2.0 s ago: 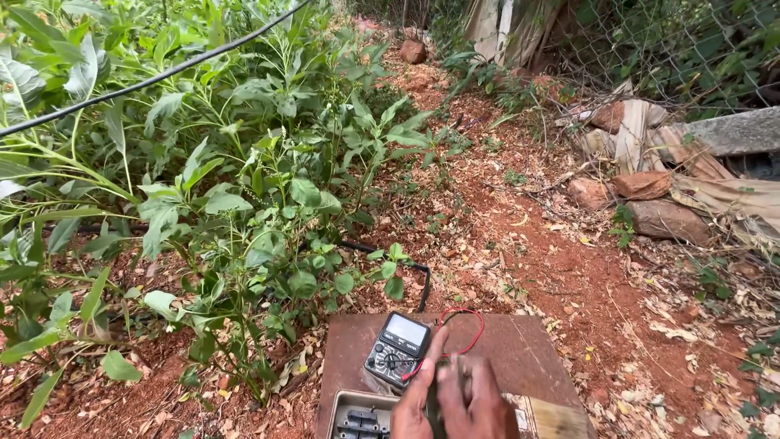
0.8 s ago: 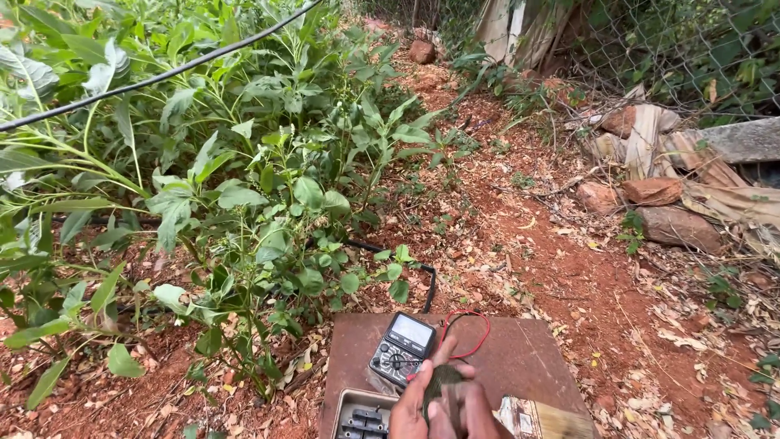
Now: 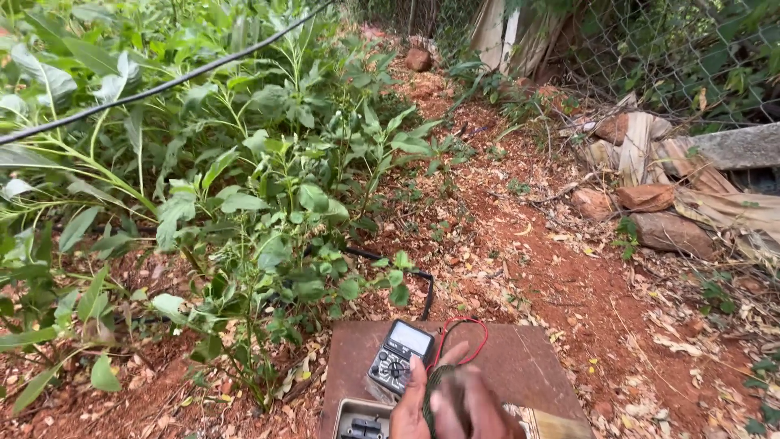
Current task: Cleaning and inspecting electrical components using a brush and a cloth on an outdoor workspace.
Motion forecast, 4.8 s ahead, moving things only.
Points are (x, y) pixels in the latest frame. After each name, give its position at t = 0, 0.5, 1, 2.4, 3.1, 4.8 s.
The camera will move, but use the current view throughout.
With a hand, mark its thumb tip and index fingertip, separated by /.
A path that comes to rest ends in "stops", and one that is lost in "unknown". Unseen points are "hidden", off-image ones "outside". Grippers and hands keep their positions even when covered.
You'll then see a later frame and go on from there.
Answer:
round dark green abrasive disc: (438, 396) (440, 396) (438, 399) (441, 400) (429, 385) (420, 401)
left hand: (412, 361)/(461, 352) (411, 360)/(466, 349) (412, 359)/(463, 350) (411, 356)/(460, 349) (406, 355)/(445, 347) (392, 343)/(436, 350)
right hand: (444, 386)/(452, 369) (450, 386)/(453, 371) (445, 392)/(446, 376) (448, 374)/(453, 365) (435, 386)/(438, 373) outside

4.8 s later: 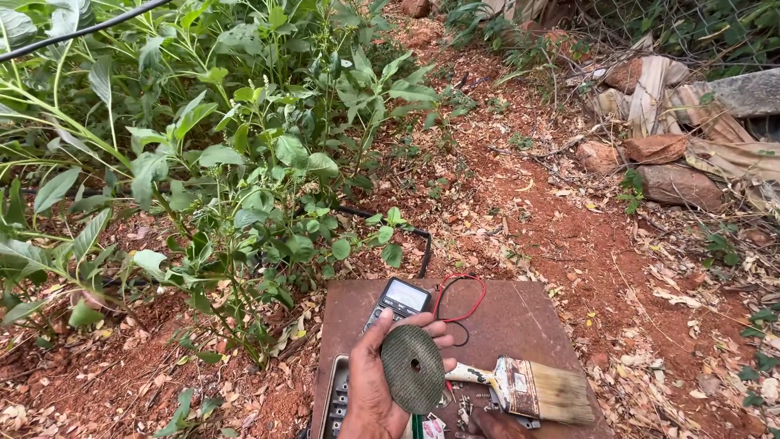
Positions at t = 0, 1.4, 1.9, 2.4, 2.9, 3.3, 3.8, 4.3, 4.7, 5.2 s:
wide paintbrush with white handle: (519, 387) (519, 387) (523, 373) (519, 386) (523, 347) (508, 382) (524, 396) stops
left hand: (383, 311)/(429, 317) (384, 308)/(422, 316) (406, 319)/(438, 330) (406, 320)/(438, 333) (408, 325)/(438, 338) (390, 318)/(423, 328) (375, 315)/(409, 318) (383, 313)/(417, 319) (383, 314)/(417, 320) (392, 310)/(424, 318)

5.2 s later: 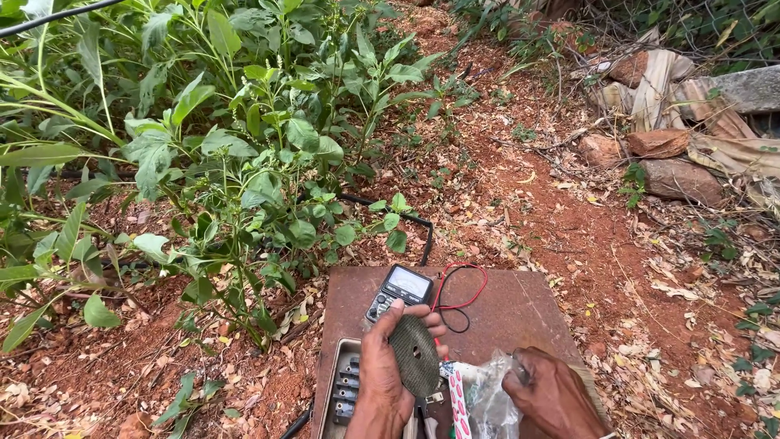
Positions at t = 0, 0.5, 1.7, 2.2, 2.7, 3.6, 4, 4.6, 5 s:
round dark green abrasive disc: (414, 356) (408, 350) (381, 359) (393, 360) (394, 360) (399, 364) (399, 358) (398, 349) (401, 350)
clear plastic bag with red-patterned strip: (484, 396) (496, 376) (437, 406) stops
white rectangular electrical contact piece: hidden hidden hidden hidden hidden hidden (415, 349) (392, 351) (404, 314)
left hand: (394, 302)/(426, 310) (384, 291)/(426, 304) (365, 295)/(409, 313) (373, 297)/(416, 315) (367, 292)/(424, 311) (374, 316)/(415, 310) (376, 315)/(418, 300) (370, 314)/(409, 295) (376, 315)/(412, 295)
right hand: (511, 376)/(526, 387) (512, 357)/(519, 373) outside/(355, 414) unknown

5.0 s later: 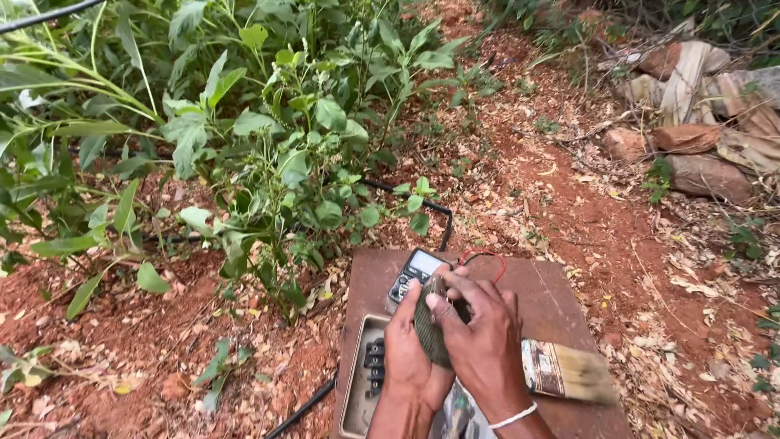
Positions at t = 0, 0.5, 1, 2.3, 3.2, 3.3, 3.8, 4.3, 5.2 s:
round dark green abrasive disc: (434, 322) (437, 325) (438, 330) (438, 330) (440, 345) (446, 335) (440, 336) (438, 338) (455, 341)
white rectangular electrical contact piece: (439, 289) (442, 305) (432, 328) (434, 333) (439, 305) (437, 346) (438, 300) (440, 318) (458, 313)
left hand: (411, 289)/(445, 272) (417, 285)/(453, 267) (419, 289)/(449, 272) (417, 287)/(452, 271) (423, 294)/(460, 283) (420, 290)/(458, 278) (420, 285)/(461, 272) (418, 290)/(453, 278) (429, 293)/(458, 279)
right hand: (430, 322)/(446, 293) (432, 325)/(445, 294) (437, 338)/(449, 304) (432, 342)/(448, 303) (445, 330)/(453, 296) (445, 355)/(454, 320) (439, 325)/(447, 291) (441, 330)/(448, 298) (469, 312)/(466, 292)

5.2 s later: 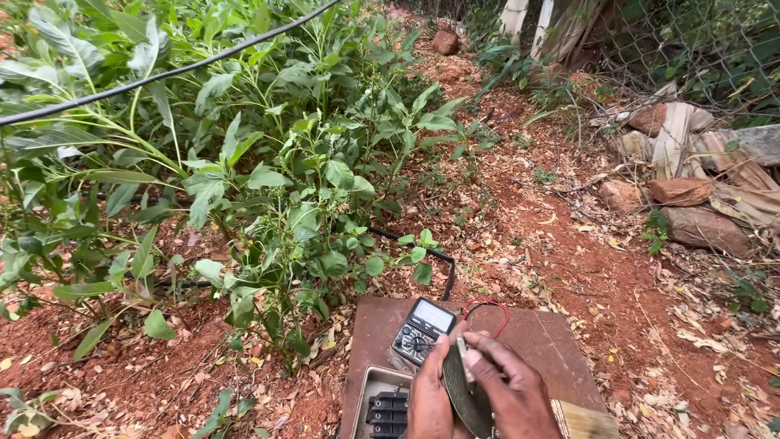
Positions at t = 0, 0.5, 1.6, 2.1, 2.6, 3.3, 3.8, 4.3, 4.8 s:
round dark green abrasive disc: (462, 389) (465, 387) (450, 371) (454, 369) (453, 373) (454, 373) (447, 384) (453, 390) (450, 372)
white rectangular electrical contact piece: (464, 360) (499, 368) hidden (445, 385) (449, 360) hidden hidden (457, 383) hidden
left hand: (436, 339)/(465, 325) (440, 333)/(480, 319) (420, 333)/(474, 325) (422, 328)/(479, 317) (430, 332)/(476, 315) (411, 333)/(463, 316) (419, 335)/(462, 315) (426, 340)/(458, 317) (420, 337)/(453, 316)
right hand: (476, 360)/(472, 338) (523, 361)/(486, 340) (457, 395)/(454, 364) (447, 411)/(458, 373) (444, 389)/(457, 358) (445, 386)/(459, 369) (451, 356)/(459, 349) (456, 357)/(461, 354) (446, 378)/(457, 366)

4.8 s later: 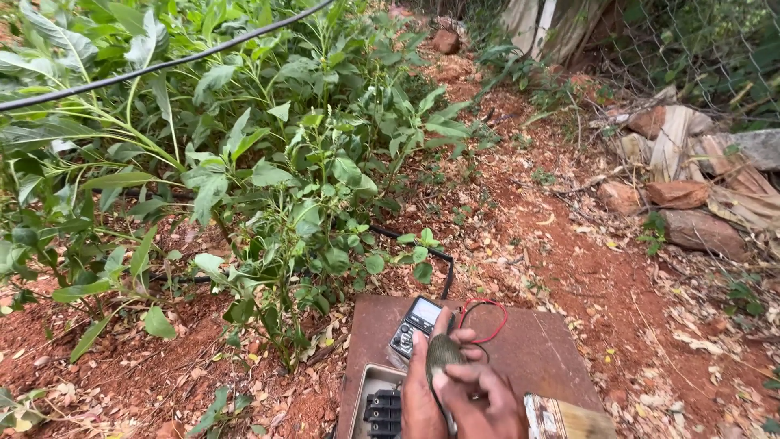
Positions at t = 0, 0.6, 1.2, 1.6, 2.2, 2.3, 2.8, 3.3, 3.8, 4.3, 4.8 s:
round dark green abrasive disc: (442, 373) (436, 386) (431, 391) (430, 395) (435, 375) (433, 383) (430, 394) (437, 383) (445, 381) (423, 388) hidden
white rectangular electrical contact piece: hidden hidden hidden hidden hidden hidden hidden hidden (472, 365) (505, 384) (505, 402)
left hand: (413, 338)/(446, 317) (410, 344)/(443, 324) (406, 342)/(443, 322) (407, 343)/(445, 322) (408, 341)/(443, 320) (408, 341)/(444, 320) (409, 344)/(445, 324) (409, 342)/(445, 323) (420, 341)/(446, 318) (415, 346)/(440, 330) (418, 375)/(416, 375)
right hand: (438, 378)/(449, 367) (438, 368)/(448, 360) (429, 366)/(441, 355) (429, 366)/(440, 361) (435, 384)/(446, 371) (432, 380)/(443, 369) (431, 363)/(439, 356) (435, 374)/(447, 366) (472, 341)/(464, 340) (526, 369)/(492, 361) (521, 384)/(486, 381)

